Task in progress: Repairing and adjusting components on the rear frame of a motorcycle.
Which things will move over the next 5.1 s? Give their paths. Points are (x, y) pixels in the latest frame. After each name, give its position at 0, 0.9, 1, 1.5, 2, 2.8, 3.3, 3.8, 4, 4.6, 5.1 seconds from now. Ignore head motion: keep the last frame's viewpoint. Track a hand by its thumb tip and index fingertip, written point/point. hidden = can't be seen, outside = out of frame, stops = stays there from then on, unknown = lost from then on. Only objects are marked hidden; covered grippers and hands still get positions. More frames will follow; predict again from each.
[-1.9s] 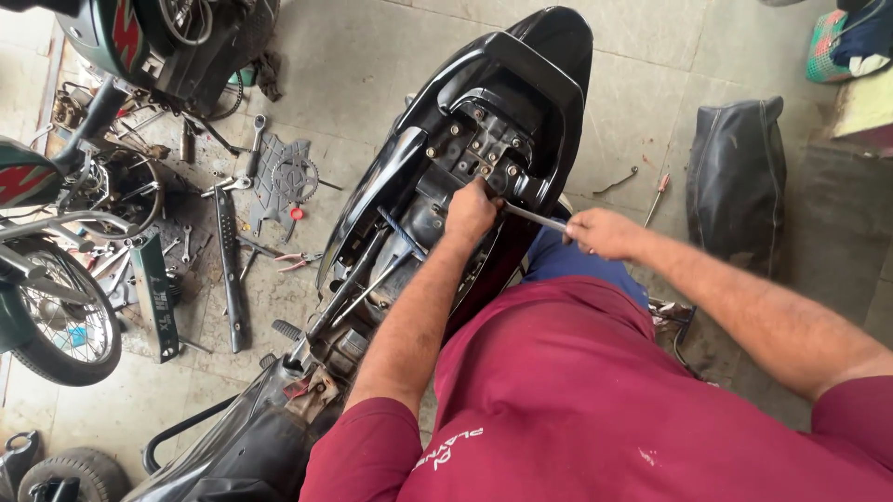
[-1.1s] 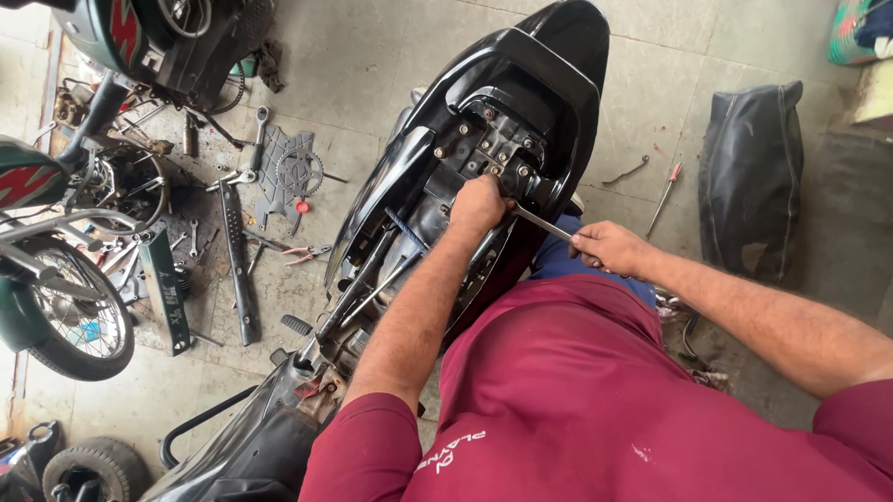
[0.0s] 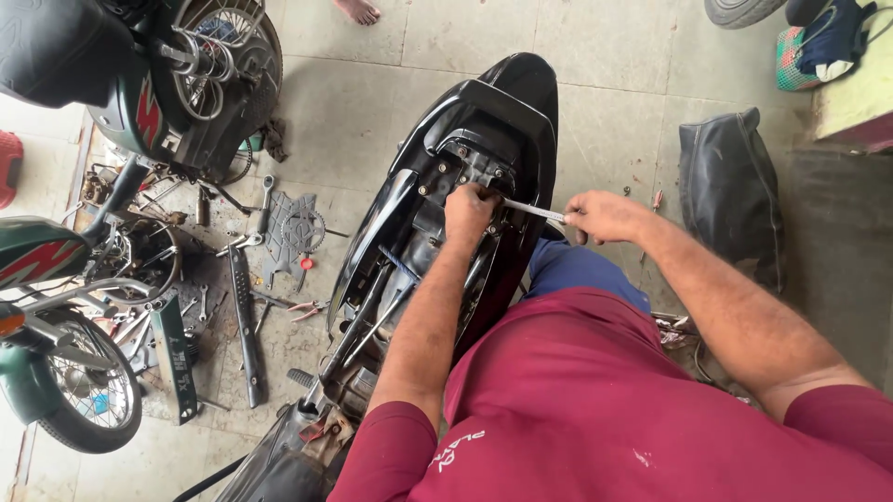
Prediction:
long silver ring spanner: (539, 212) (537, 221) (539, 215) (518, 249) (510, 254) (479, 254) (533, 228) (494, 257) (477, 239) (514, 248) (506, 249)
right hand: (565, 220)/(566, 227) (561, 238)/(559, 236) (566, 229)/(564, 226) (522, 266)/(521, 268) (514, 276)/(506, 271) (476, 266)/(471, 265) (552, 242)/(548, 246) (498, 259)/(492, 268) (453, 249)/(445, 260) (515, 268)/(514, 270) (501, 270)/(496, 275)

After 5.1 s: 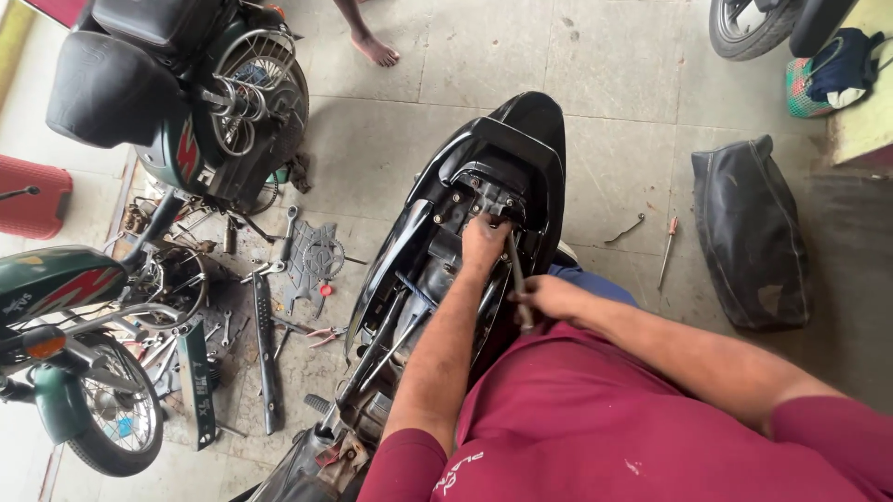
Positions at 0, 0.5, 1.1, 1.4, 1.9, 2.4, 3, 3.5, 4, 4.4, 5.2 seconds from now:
long silver ring spanner: (518, 275) (524, 285) (508, 274) (489, 272) (473, 268) (469, 264) (453, 246) (450, 243) (447, 241) (450, 242) (478, 235)
left hand: (508, 223)/(499, 222) (514, 242)/(498, 244) (511, 315)/(512, 316) (477, 299)/(474, 301) (455, 291)/(449, 292) (438, 269)/(435, 277) (430, 236)/(415, 252) (411, 227)/(407, 246) (395, 222)/(398, 238) (426, 230)/(412, 246) (489, 253)/(500, 259)
right hand: (513, 296)/(509, 300) (529, 297)/(526, 308) (516, 292)/(521, 294) (525, 230)/(519, 226) (508, 230)/(510, 227) (504, 234)/(504, 225) (498, 227)/(503, 218) (495, 228)/(500, 215) (499, 225)/(505, 213) (502, 233)/(495, 217) (448, 193)/(446, 197)

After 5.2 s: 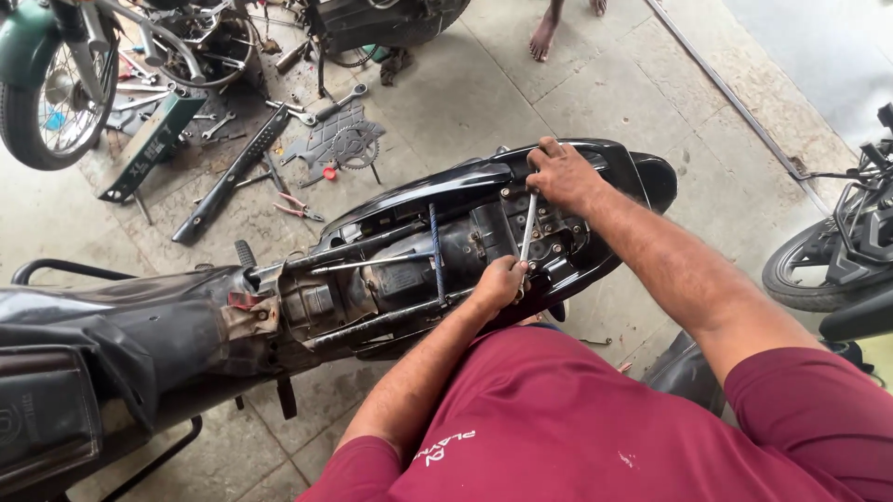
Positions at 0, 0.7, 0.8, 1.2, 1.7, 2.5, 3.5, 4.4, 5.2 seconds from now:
long silver ring spanner: (527, 240) (491, 212) (491, 209) (486, 197) (517, 233) (518, 230) (496, 212) (491, 239) (469, 227)
left hand: (524, 261)/(526, 273) (476, 223)/(457, 226) (477, 221)/(456, 223) (471, 213)/(452, 210) (515, 258)/(503, 264) (511, 264)/(505, 259) (475, 238)/(467, 236) (492, 271)/(481, 247) (442, 256)/(447, 245)
right hand: (541, 186)/(534, 188) (537, 200)/(537, 187) (535, 199)/(537, 184) (534, 196)/(538, 180) (542, 189)/(536, 185) (544, 196)/(534, 189) (537, 199)/(537, 184) (518, 208)/(509, 192) (521, 208)/(508, 196)

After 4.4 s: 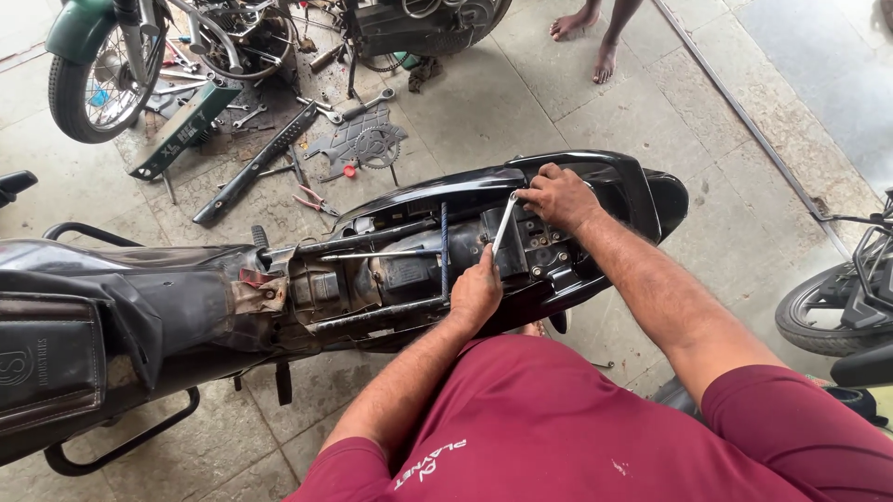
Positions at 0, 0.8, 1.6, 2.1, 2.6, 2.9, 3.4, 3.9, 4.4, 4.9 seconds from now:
long silver ring spanner: (498, 237) (478, 225) (523, 249) (490, 232) (485, 226) (513, 239) (502, 234) (494, 232) (498, 231) (495, 294)
left hand: (496, 268)/(488, 245) (448, 251)/(455, 240) (530, 268)/(535, 266) (484, 247)/(473, 253) (476, 246)/(467, 245) (515, 263)/(504, 241) (502, 257)/(492, 237) (486, 259)/(481, 234) (489, 256)/(483, 238) (482, 328)/(475, 312)
right hand: (528, 210)/(520, 194) (531, 210)/(519, 197) (528, 208)/(520, 195) (531, 212)/(521, 196) (532, 212)/(520, 196) (537, 209)/(522, 196) (538, 212)/(521, 197) (536, 208)/(518, 197) (538, 220)/(525, 194) (639, 246)/(662, 216)

